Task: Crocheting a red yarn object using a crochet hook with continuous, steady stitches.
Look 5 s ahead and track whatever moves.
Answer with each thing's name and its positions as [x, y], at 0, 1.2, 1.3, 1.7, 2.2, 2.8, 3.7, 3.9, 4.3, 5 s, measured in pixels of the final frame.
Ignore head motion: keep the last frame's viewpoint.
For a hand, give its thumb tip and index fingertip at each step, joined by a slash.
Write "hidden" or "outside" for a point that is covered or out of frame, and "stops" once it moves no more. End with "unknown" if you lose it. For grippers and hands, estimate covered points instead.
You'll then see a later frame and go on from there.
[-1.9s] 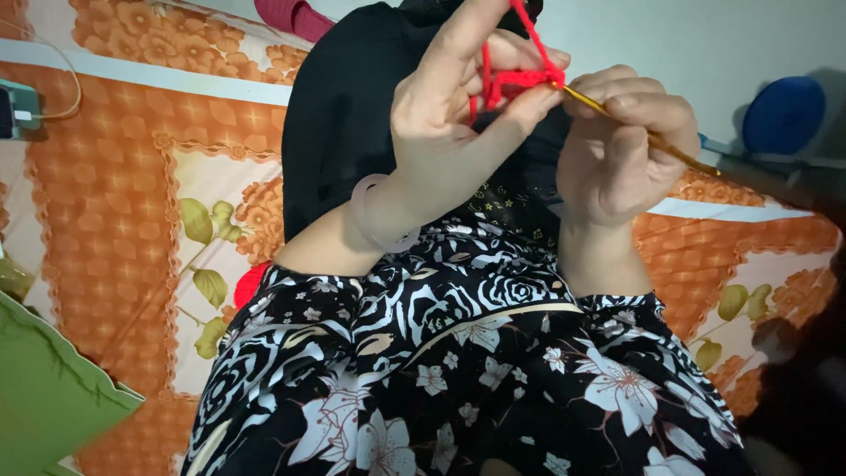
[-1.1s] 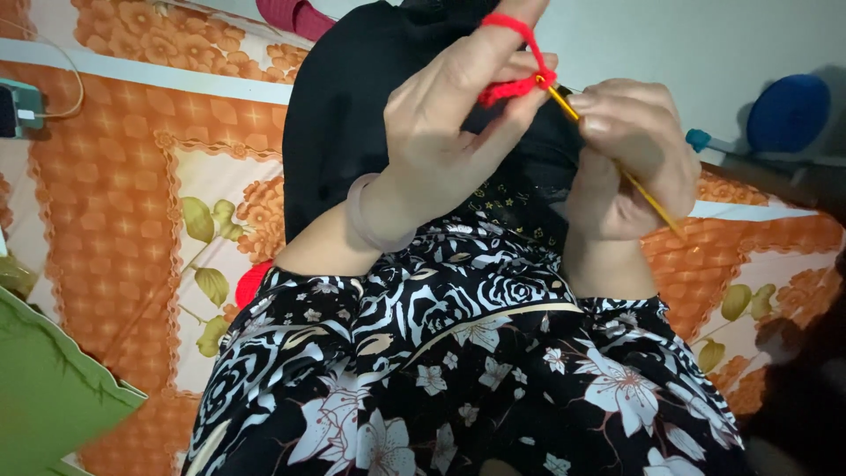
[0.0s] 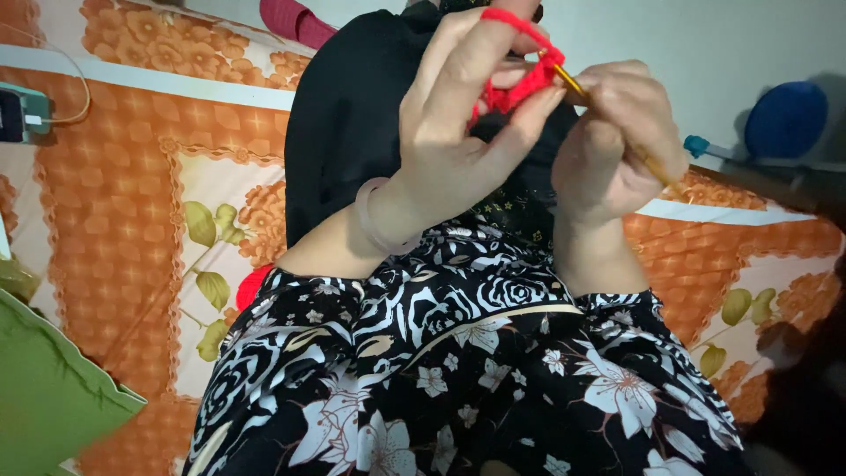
gold crochet hook: [616, 126] [636, 90] [645, 91] [634, 83] [657, 99] [636, 104] [655, 108] [658, 113] [650, 126] [642, 138]
left hand: [554, 87]/[528, 24] [526, 92]/[494, 10] [522, 90]/[495, 11] [524, 89]/[505, 14] [523, 92]/[510, 16] [546, 96]/outside [544, 95]/[510, 3] [540, 91]/[505, 9] [537, 89]/[505, 13] [533, 93]/[496, 12]
right hand: [600, 130]/[596, 97] [622, 87]/[598, 75] [621, 85]/[600, 76] [621, 78]/[599, 76] [630, 89]/[608, 83] [621, 105]/[599, 85] [632, 105]/[617, 86] [632, 111]/[619, 90] [621, 116]/[611, 103] [616, 129]/[603, 115]

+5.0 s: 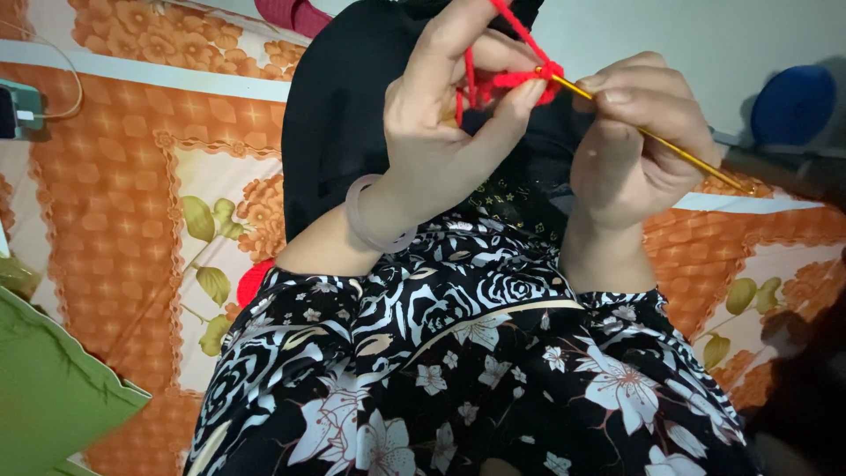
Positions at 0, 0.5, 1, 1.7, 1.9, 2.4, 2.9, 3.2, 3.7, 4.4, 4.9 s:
gold crochet hook: [645, 131] [653, 125] [660, 117] [647, 114] [661, 111] [660, 69] [680, 84] [663, 85] [660, 115] [616, 134] [666, 147]
red crochet piece: [518, 82] [519, 82] [515, 85] [521, 100] [520, 101] [542, 104] [543, 105] [542, 102] [540, 105] [583, 94] [541, 85]
left hand: [532, 85]/outside [533, 86]/outside [535, 78]/[529, 12] [548, 92]/[555, 43] [543, 86]/[557, 41] [556, 103]/[556, 67] [560, 95]/[556, 16] [565, 97]/[570, 22] [560, 100]/[566, 19] [585, 70]/outside [568, 68]/[553, 8]
right hand: [618, 122]/[605, 107] [627, 115]/[610, 97] [628, 105]/[606, 92] [600, 104]/[608, 94] [614, 102]/[619, 89] [638, 81]/[634, 72] [642, 89]/[639, 78] [640, 85]/[639, 81] [613, 108]/[625, 98] [601, 108]/[616, 105] [636, 113]/[631, 102]

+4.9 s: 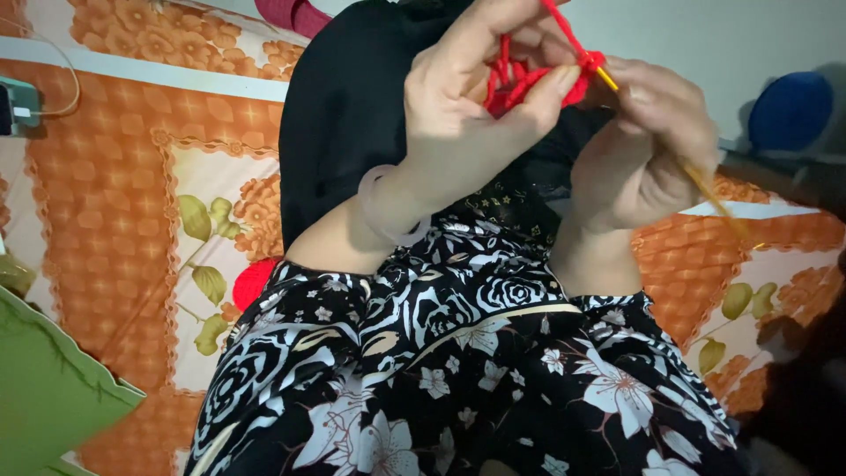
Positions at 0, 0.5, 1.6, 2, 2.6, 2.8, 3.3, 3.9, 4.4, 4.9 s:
gold crochet hook: [668, 149] [704, 114] [636, 72] [591, 68] [684, 74] [702, 79] [665, 97] [630, 74] [639, 122] [622, 134]
red crochet piece: [545, 86] [542, 96] [545, 84] [548, 84] [552, 86] [553, 86] [547, 86] [561, 63] [558, 62] [573, 76]
left hand: [571, 70]/[559, 9] [560, 86]/[569, 41] [576, 92]/[567, 33] [569, 88]/[569, 38] [579, 92]/[589, 42] [579, 92]/[591, 45] [570, 95]/[593, 39] [581, 71]/[566, 12] [580, 69]/[560, 13] [591, 81]/[589, 16]
right hand: [639, 116]/[634, 104] [680, 111]/[650, 87] [625, 78]/[613, 65] [611, 60]/[606, 47] [661, 81]/[656, 74] [671, 83]/[663, 76] [632, 100]/[624, 83] [633, 76]/[645, 43] [622, 109]/[641, 89] [597, 101]/[608, 97]

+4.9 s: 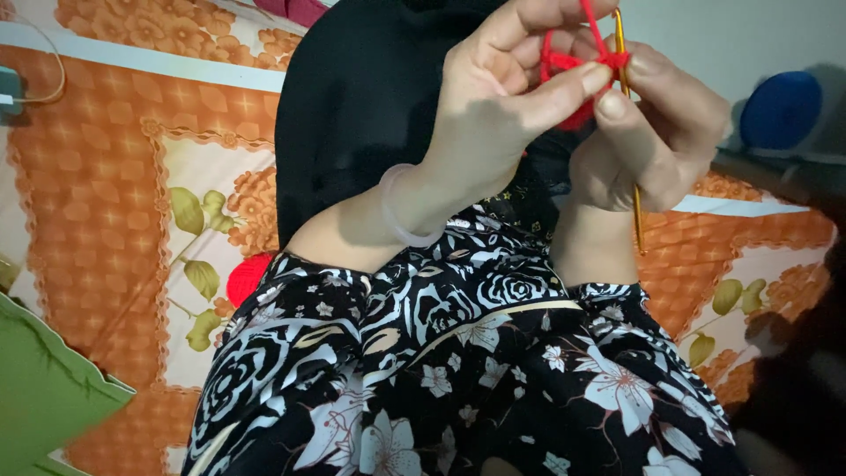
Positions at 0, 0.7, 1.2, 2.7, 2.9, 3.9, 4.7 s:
gold crochet hook: [631, 132] [641, 139] [630, 134] [700, 111] [725, 124] [664, 103] [716, 87]
red crochet piece: [582, 73] [566, 52] [569, 67] [561, 80] [558, 88] [555, 84] [565, 87]
left hand: [599, 78]/[600, 11] [601, 63]/[582, 40] [599, 79]/[575, 18] [585, 82]/[570, 14] [580, 92]/[587, 9] [587, 96]/[600, 17] [576, 83]/[579, 33]
right hand: [605, 98]/[618, 94] [626, 119]/[625, 101] [608, 121]/[619, 98] [681, 106]/[690, 72] [699, 115]/[686, 95] [625, 106]/[633, 90] [695, 81]/[694, 65]

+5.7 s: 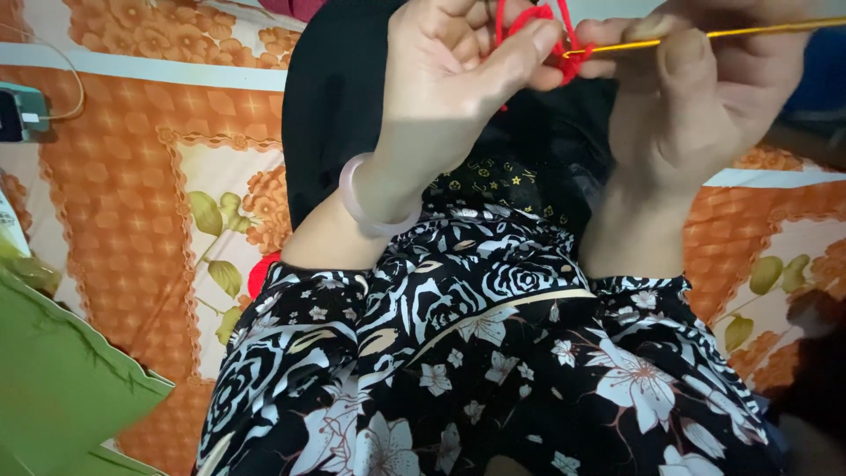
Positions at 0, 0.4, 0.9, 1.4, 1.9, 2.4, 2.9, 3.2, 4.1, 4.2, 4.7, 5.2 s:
gold crochet hook: [703, 36] [698, 60] [693, 45] [700, 77] [670, 133] [616, 118] [616, 101] [678, 79] [685, 68] [682, 75] [672, 92] [641, 32]
red crochet piece: [551, 38] [550, 39] [547, 36] [548, 33] [538, 24] [562, 9] [562, 3] [580, 25] [561, 52] [561, 52] [573, 36] [584, 34]
left hand: [549, 35]/[535, 27] [544, 36]/[541, 16] [542, 31]/[533, 21] [539, 29]/[522, 17] [542, 34]/outside [554, 20]/outside [550, 21]/outside [535, 35]/outside [561, 58]/outside [560, 54]/outside [579, 50]/outside [576, 36]/outside
right hand: [677, 33]/outside [660, 62]/[690, 19] [671, 41]/[693, 2] [664, 56]/[681, 37] [614, 76]/[626, 74] [600, 71]/[611, 77] [606, 66]/[605, 40] [650, 44]/[648, 25] [640, 54]/[632, 25] [633, 56]/[626, 22] [637, 64]/[641, 17] [649, 34]/outside

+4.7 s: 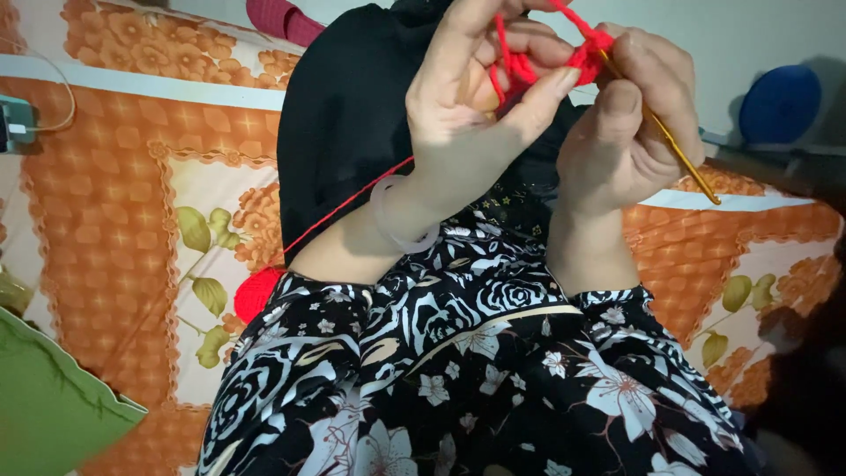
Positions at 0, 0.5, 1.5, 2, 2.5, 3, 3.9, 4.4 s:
gold crochet hook: [653, 118] [623, 65] [680, 87] [677, 83] [685, 100] [683, 84] [656, 137] [664, 124]
red crochet piece: [566, 66] [576, 65] [555, 88] [560, 86] [554, 94] [547, 108] [571, 87] [577, 75]
left hand: [570, 79]/outside [568, 67]/outside [542, 84]/[531, 49] [557, 69]/[536, 51] [536, 69]/[504, 80] [538, 75]/[509, 78] [568, 83]/outside [576, 76]/outside
right hand: [623, 92]/[625, 53] [630, 68]/[624, 18] [661, 83]/[631, 69] [660, 79]/[631, 61] [656, 93]/[627, 74] [654, 82]/[618, 74] [643, 135]/[645, 89] [619, 97]/[637, 84]

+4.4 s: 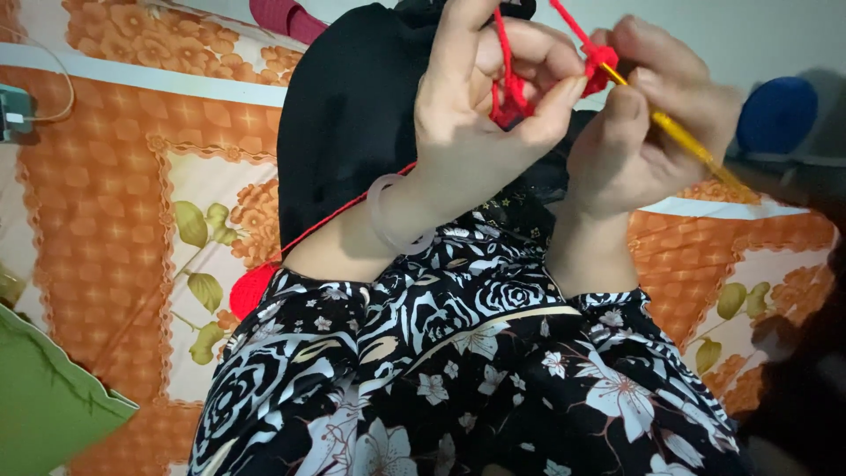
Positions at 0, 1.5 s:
left hand: [584, 79]/outside [561, 84]/[563, 33]
right hand: [628, 100]/[646, 88] [619, 110]/[628, 96]

